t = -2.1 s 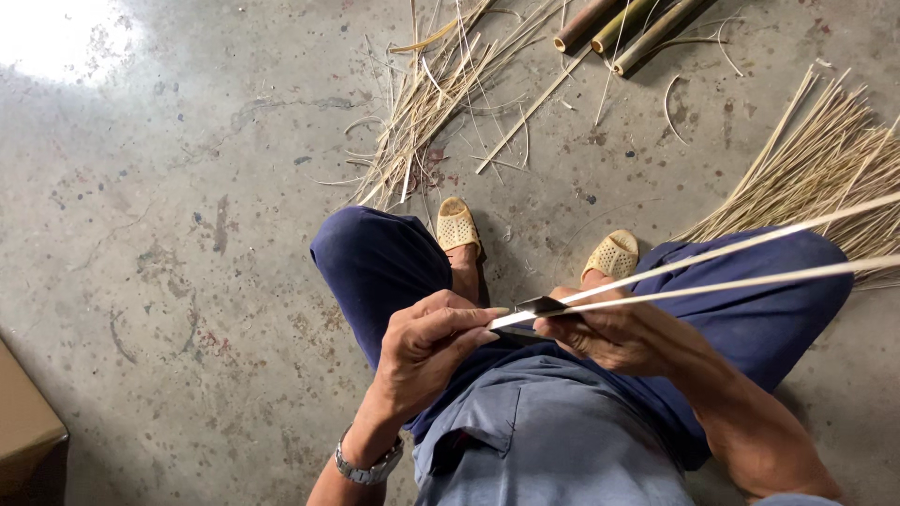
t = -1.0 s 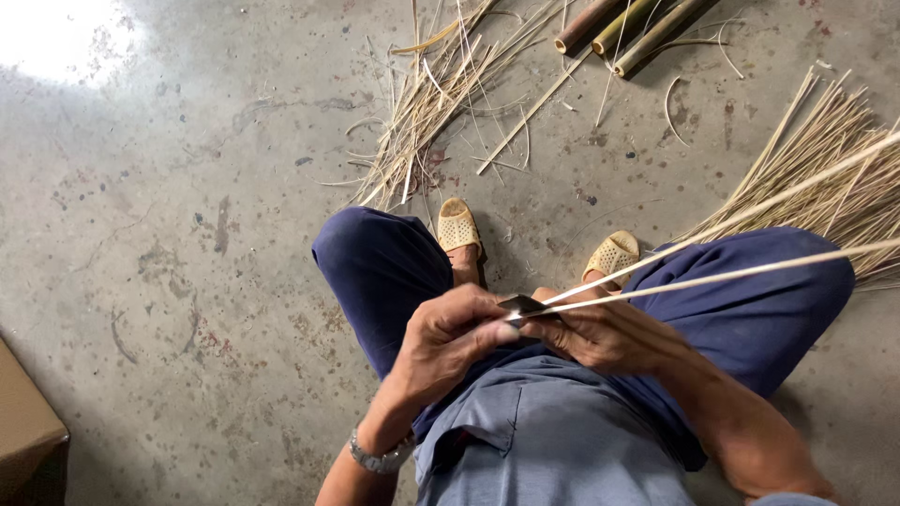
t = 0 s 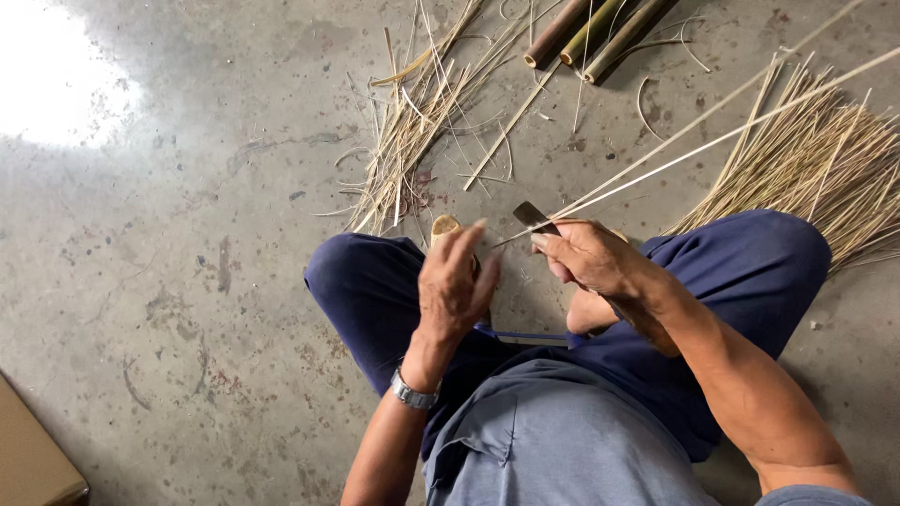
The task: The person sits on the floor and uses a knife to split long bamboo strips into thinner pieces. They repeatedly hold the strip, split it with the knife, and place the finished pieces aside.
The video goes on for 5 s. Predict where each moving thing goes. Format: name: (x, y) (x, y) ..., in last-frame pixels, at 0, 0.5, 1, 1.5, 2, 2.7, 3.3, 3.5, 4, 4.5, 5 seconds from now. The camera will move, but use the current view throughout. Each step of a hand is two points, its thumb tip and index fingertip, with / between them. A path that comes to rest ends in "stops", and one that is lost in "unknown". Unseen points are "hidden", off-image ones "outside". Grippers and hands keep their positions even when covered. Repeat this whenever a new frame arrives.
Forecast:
wooden-handled knife: (598, 278) (592, 296) (583, 291) (551, 251) (593, 342) (583, 285) (607, 293) (607, 301) (605, 302) (625, 324) (593, 349)
long thin bamboo strip: (689, 155) (673, 131) (642, 134) (531, 104) (392, 83) (380, 143) (373, 135) (366, 149) (420, 197) (471, 262) (482, 264)
thin bamboo strip: hidden hidden hidden hidden hidden (452, 104) (494, 127) (515, 169) (524, 181) stops
left hand: (494, 249)/(479, 218) (505, 256)/(500, 235) (507, 258)/(504, 243) (538, 219)/(531, 192) (485, 175)/(477, 168) (469, 201)/(469, 186) (483, 223)/(487, 217) (470, 212)/(481, 210) (524, 277)/(507, 259) (561, 332)/(571, 304) (564, 348)/(570, 315)
right hand: (537, 238)/(545, 257) (544, 239)/(535, 264) (522, 246)/(529, 257) (521, 251)/(527, 252) (543, 288)/(551, 299) (545, 252)/(545, 252) (567, 252)/(569, 256) (568, 252)/(565, 258) (558, 279)/(559, 286) (616, 337)/(589, 305) (591, 368)/(579, 342)

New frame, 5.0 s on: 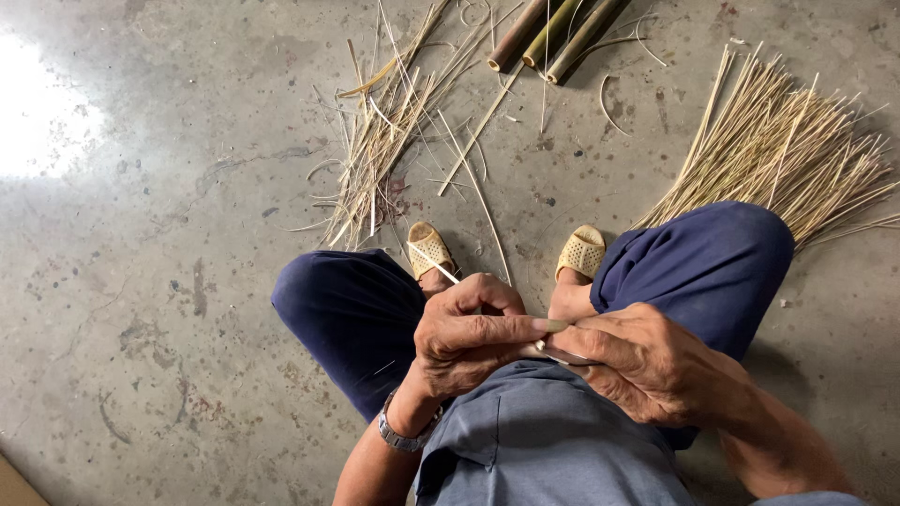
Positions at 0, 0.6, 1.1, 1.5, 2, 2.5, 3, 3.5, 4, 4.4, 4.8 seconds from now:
wooden-handled knife: (570, 354) (566, 359) (560, 387) (558, 394) (558, 365) (570, 353) (566, 348) (560, 346) (548, 338) (559, 343) (548, 336)
long thin bamboo strip: (453, 278) (450, 283) (453, 280) (445, 287) (485, 319) (510, 331) (535, 333) (534, 335) (541, 329) (562, 332) (590, 324)
left hand: (540, 356)/(542, 324) (542, 359)/(542, 323) (546, 373)/(546, 345) (550, 376)/(545, 358) (539, 365)/(547, 320) (536, 355)/(537, 319) (545, 344)/(544, 319) (534, 343)/(530, 319) (524, 336)/(519, 318) (534, 345)/(529, 320) (520, 333)/(520, 318)
right hand: (569, 373)/(555, 348) (568, 375)/(553, 346) (574, 389)/(552, 355) (582, 396)/(561, 362) (570, 380)/(558, 348) (577, 370)/(554, 348) (567, 367)/(554, 340) (570, 369)/(561, 346) (569, 357)/(558, 337) (556, 357)/(536, 337) (576, 351)/(564, 332)

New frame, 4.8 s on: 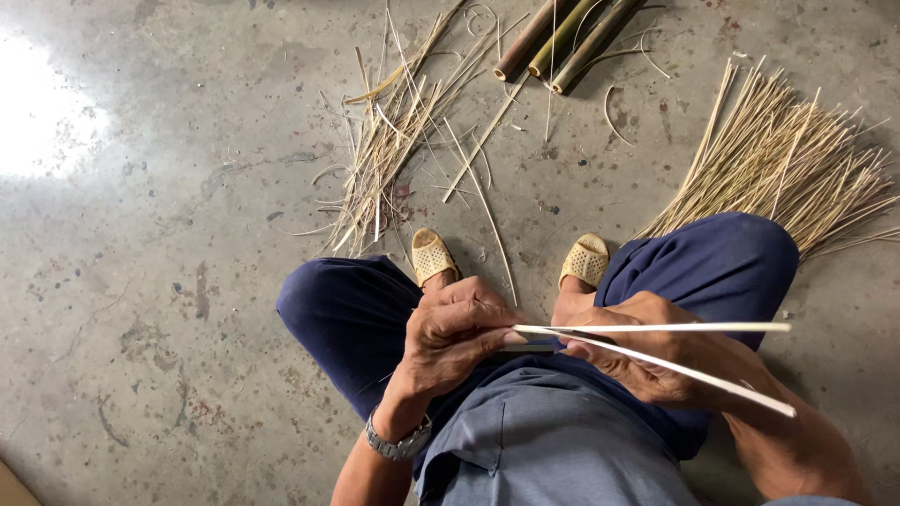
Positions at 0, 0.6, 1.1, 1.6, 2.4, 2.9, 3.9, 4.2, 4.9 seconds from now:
wooden-handled knife: (548, 340) (557, 338) (634, 301) (563, 291) (524, 289) (584, 232) (613, 318) (609, 316) (552, 372)
long thin bamboo strip: (591, 329) (616, 315) (593, 261) (569, 219) (337, 226) (545, 195) (486, 173) (528, 168) (614, 197)
left hand: (521, 337)/(521, 322) (535, 342)/(533, 322) (528, 317)/(526, 293) (510, 282)/(508, 272) (294, 238)/(291, 236) (462, 280)/(465, 284) (440, 310)/(451, 301) (460, 307)/(464, 294) (480, 345)/(484, 332)
right hand: (576, 355)/(565, 336) (559, 357)/(530, 334) (589, 328)/(577, 307) (532, 314)/(526, 306) (479, 255)/(475, 264) (577, 172)/(571, 178) (633, 237)/(586, 252) (615, 252)/(596, 260) (504, 347)/(476, 330)

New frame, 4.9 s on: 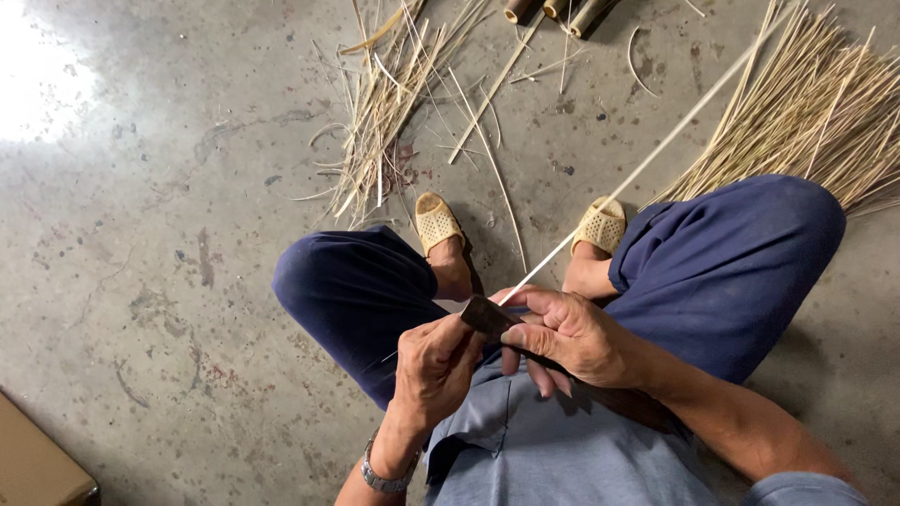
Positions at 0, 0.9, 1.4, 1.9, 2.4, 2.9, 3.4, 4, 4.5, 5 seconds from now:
wooden-handled knife: (562, 358) (575, 361) (585, 350) (591, 343) (614, 317) (616, 348) (575, 354) (568, 357) (585, 329) (577, 302)
long thin bamboo strip: (640, 169) (628, 181) (664, 175) (625, 176) (651, 167) (676, 161) (680, 158) (648, 171) (608, 186) (592, 151)
left hand: (485, 330)/(490, 317) (480, 359)/(483, 335) (462, 357)/(456, 319) (464, 360)/(465, 324) (425, 359)/(423, 339) (463, 318)/(461, 295) (471, 321)/(470, 296) (481, 322)/(476, 311) (461, 337)/(462, 316) (490, 272)/(488, 260)
right hand: (511, 333)/(483, 312) (537, 332)/(509, 306) (542, 323)/(518, 290) (542, 310)/(520, 283) (581, 272)/(560, 247) (549, 316)/(526, 294) (513, 313)/(495, 267) (509, 323)/(491, 301) (541, 291)/(524, 268) (524, 261)/(510, 238)

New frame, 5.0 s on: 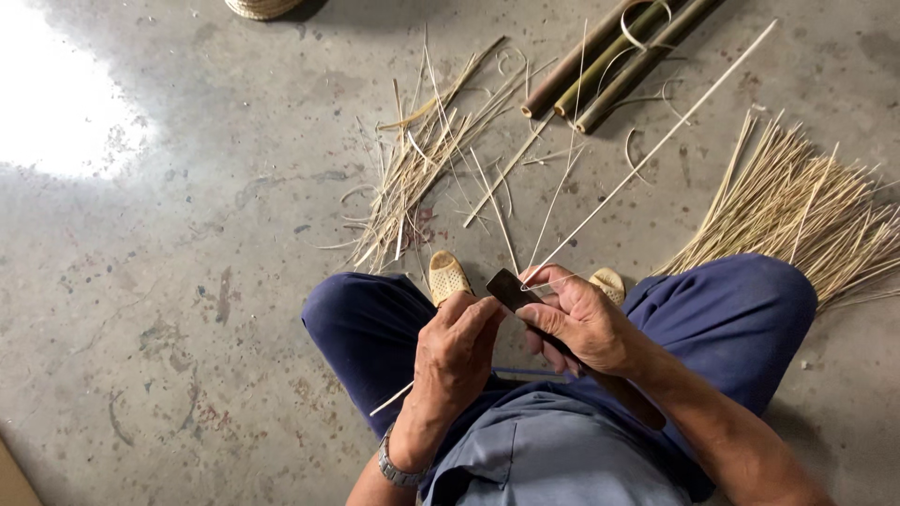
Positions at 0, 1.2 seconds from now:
wooden-handled knife: (577, 351) (748, 177)
long thin bamboo strip: (591, 218) (438, 268)
left hand: (499, 316)/(498, 304) (412, 335)/(408, 325)
right hand: (529, 310)/(517, 289) (754, 59)/(740, 68)

